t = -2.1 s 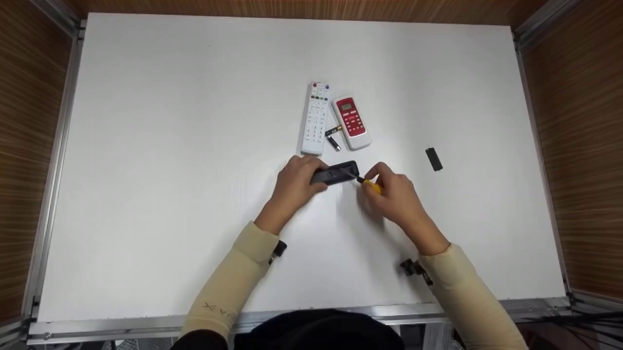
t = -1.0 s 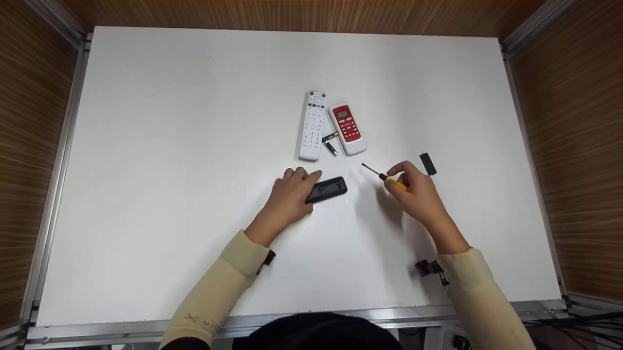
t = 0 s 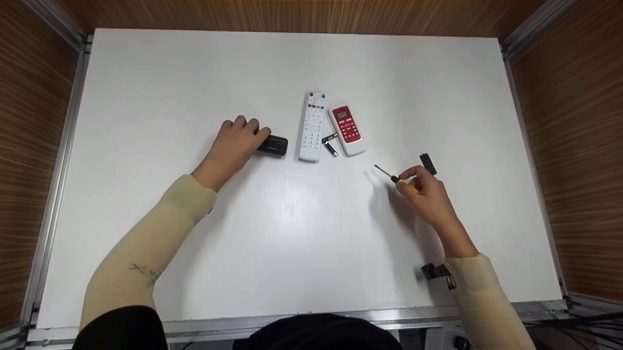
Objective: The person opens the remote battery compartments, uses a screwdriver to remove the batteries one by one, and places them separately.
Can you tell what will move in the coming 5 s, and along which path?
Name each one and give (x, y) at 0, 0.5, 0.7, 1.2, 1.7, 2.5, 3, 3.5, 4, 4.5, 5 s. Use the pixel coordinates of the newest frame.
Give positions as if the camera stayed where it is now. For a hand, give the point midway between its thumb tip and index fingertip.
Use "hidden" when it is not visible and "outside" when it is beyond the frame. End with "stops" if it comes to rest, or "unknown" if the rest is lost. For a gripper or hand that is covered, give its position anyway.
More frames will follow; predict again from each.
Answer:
yellow-handled screwdriver: (400, 183) (401, 183) (401, 184) (402, 185) (410, 157) (414, 132) (415, 132) (418, 134) stops
left hand: (262, 137) (262, 132) (260, 133) (260, 132) (277, 131) (296, 170) (299, 173) (303, 165) (314, 153) (321, 138) (322, 123)
right hand: (404, 179) (405, 180) (405, 181) (406, 181) (415, 153) (421, 130) (421, 131) (425, 138) (424, 140) (427, 144) (428, 146)

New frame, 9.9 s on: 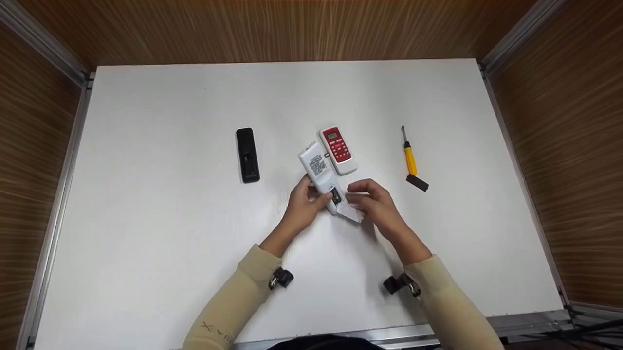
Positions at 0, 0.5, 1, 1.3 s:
long white remote control: (323, 178) (315, 178) (306, 179) (304, 180)
white battery cover: (350, 213) (351, 224) (371, 214) (371, 207)
small black battery: (338, 194) (330, 194) (322, 195) (322, 196)
small black battery: (334, 196) (326, 197) (319, 198) (318, 199)
left hand: (333, 182) (325, 181) (311, 173) (304, 168)
right hand: (356, 190) (355, 229) (376, 213) (380, 199)

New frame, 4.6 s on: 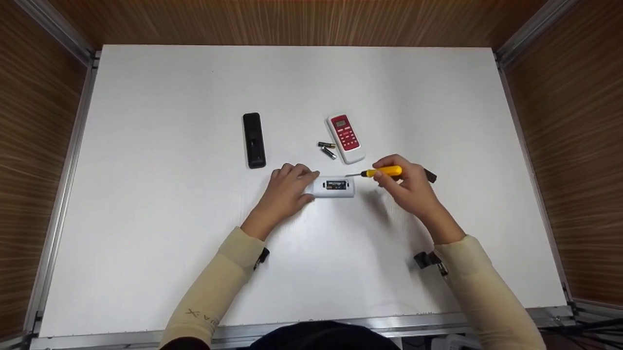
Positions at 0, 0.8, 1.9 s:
yellow-handled screwdriver: (376, 172) (354, 174) (340, 211)
right hand: (380, 168) (351, 173) (340, 210)

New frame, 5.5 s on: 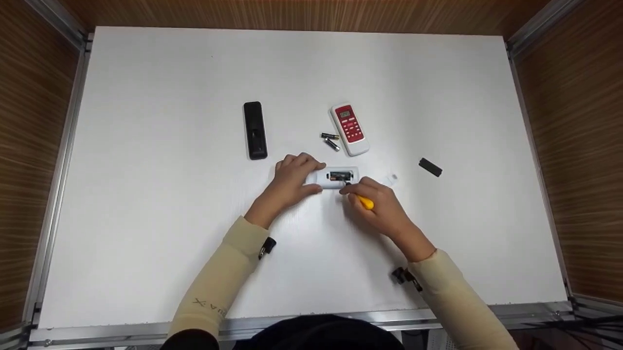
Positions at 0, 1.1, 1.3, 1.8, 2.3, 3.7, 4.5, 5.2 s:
yellow-handled screwdriver: (358, 196) (366, 191) (365, 191) (356, 170) (357, 189) (364, 190) (368, 193) (361, 184)
small black battery: (341, 173) (339, 151) stops
small black battery: (340, 179) (340, 179) (340, 179) (339, 179) (340, 177) (350, 171) (345, 178) (338, 171)
right hand: (353, 192) (366, 189) (366, 188) (354, 171) (356, 186) (364, 187) (369, 189) (360, 182)

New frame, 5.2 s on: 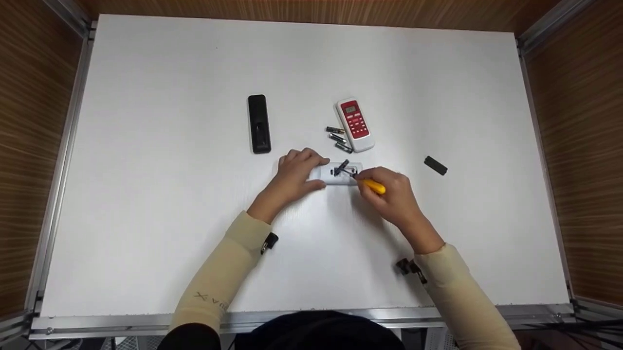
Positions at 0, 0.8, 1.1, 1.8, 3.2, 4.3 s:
long white remote control: (324, 174) (324, 174) (324, 174) (324, 174) (313, 187) (298, 126)
yellow-handled screwdriver: (365, 181) (365, 182) (369, 179) (361, 177) (409, 178) (423, 186)
small black battery: (342, 167) (341, 172) (345, 169) (333, 166) (333, 152) (333, 152)
left hand: (333, 170) (332, 170) (332, 170) (332, 171) (318, 184) (302, 121)
right hand: (364, 179) (364, 180) (368, 176) (360, 173) (409, 174) (424, 181)

